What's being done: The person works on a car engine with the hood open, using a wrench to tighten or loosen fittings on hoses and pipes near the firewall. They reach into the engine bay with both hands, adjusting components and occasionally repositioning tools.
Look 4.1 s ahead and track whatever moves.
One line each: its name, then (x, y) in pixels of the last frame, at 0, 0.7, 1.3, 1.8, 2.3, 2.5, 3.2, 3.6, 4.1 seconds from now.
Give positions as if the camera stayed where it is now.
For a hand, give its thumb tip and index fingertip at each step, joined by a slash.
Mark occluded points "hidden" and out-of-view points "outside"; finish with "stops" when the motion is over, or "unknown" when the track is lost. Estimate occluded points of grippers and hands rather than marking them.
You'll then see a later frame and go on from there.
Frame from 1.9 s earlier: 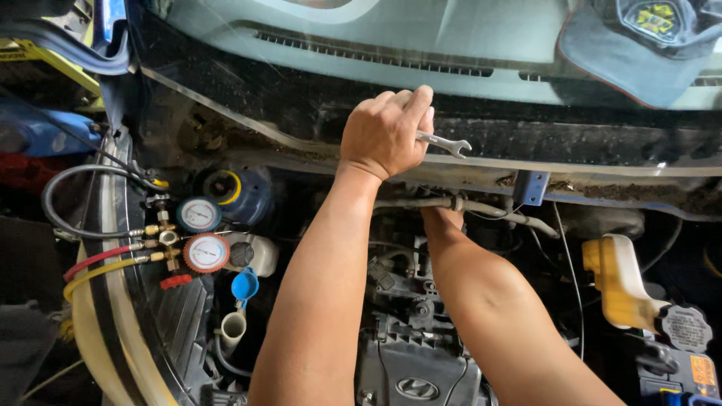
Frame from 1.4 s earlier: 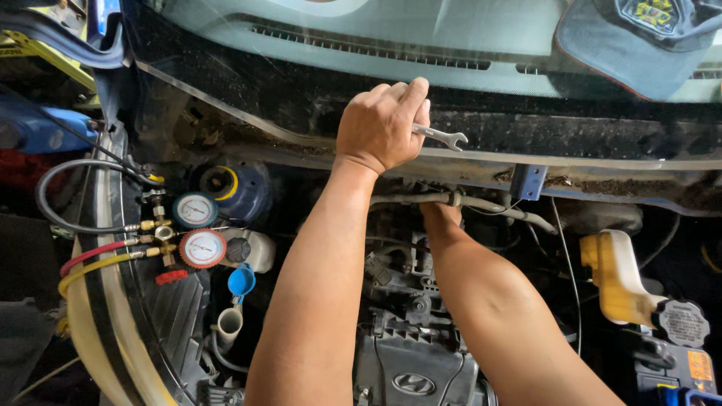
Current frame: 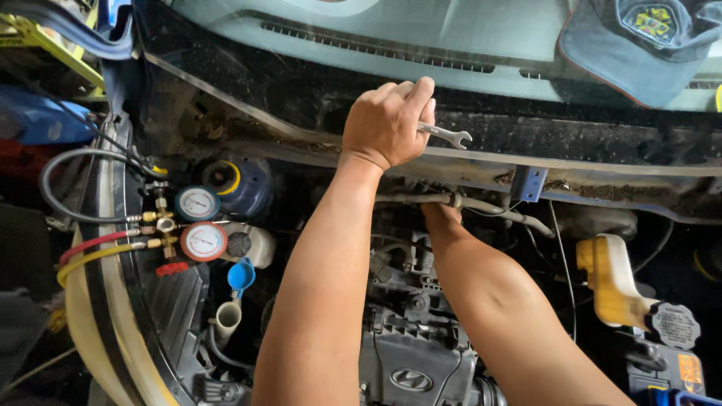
left hand: (428, 98)/(421, 94) (429, 98)/(422, 94) (434, 103)/(427, 97) (430, 95)/(423, 91) (434, 102)/(430, 94) (434, 102)/(429, 96) (438, 112)/(435, 101) stops

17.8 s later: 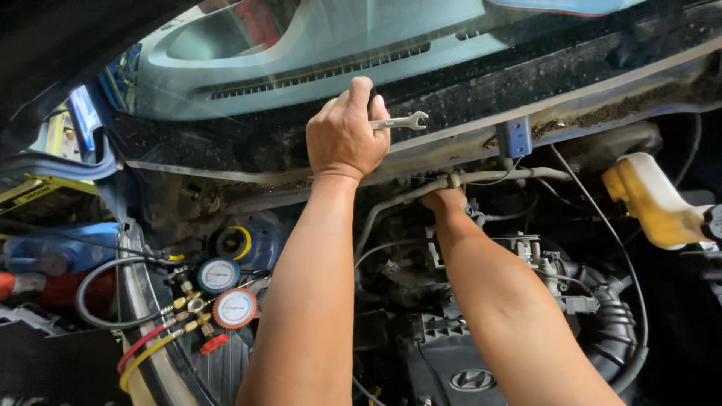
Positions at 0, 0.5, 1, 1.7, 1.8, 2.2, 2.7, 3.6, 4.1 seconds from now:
small silver open-end wrench: (393, 123) (392, 124) (392, 123) (392, 125) (390, 124) (393, 125) (376, 123) (378, 114) (383, 121)
left hand: (379, 100)/(367, 94) (379, 100)/(367, 94) (377, 99)/(365, 93) (379, 101)/(367, 93) (378, 101)/(366, 94) (378, 101)/(367, 93) (358, 111)/(360, 101) (351, 98)/(348, 95) (373, 99)/(360, 93)

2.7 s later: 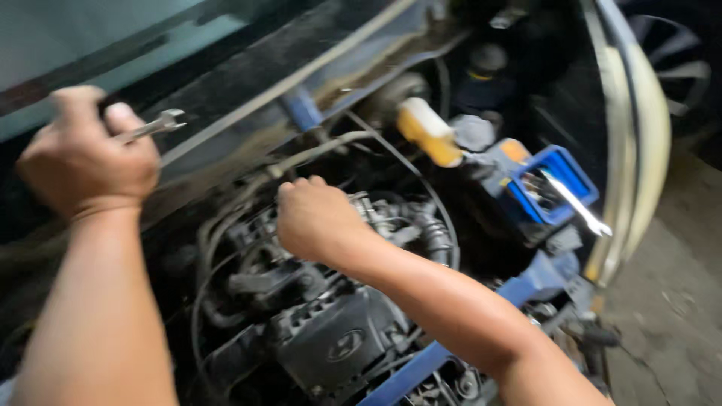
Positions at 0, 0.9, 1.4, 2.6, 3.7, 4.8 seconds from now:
small silver open-end wrench: (141, 132) (145, 120) (143, 128) (147, 141) (219, 211) hidden
left hand: (108, 125)/(102, 114) (94, 112)/(88, 109) (114, 107)/(88, 104) (114, 119)/(91, 114) (210, 216)/(210, 219) (248, 195)/(263, 201)
right hand: (292, 215)/(295, 205) (536, 239)/(539, 233) (305, 207)/(311, 203) (273, 163)/(265, 155) (274, 173)/(268, 166) (281, 172)/(281, 170)

